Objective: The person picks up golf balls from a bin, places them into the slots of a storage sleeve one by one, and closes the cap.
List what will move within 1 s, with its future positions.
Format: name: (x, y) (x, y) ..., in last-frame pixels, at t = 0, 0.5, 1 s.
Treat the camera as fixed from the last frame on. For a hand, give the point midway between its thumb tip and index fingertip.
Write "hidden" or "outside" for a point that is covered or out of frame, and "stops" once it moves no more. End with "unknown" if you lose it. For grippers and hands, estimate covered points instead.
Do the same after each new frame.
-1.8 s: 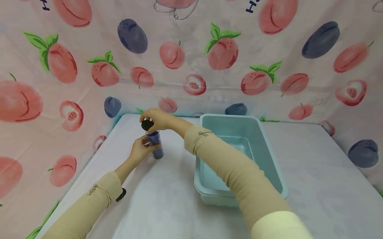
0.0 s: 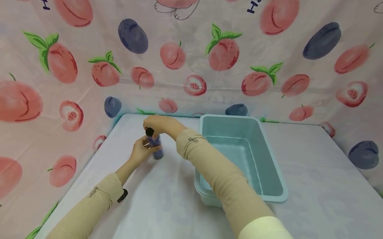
left hand: (159, 141) (152, 136) (151, 138)
right hand: (152, 135) (154, 130) (163, 132)

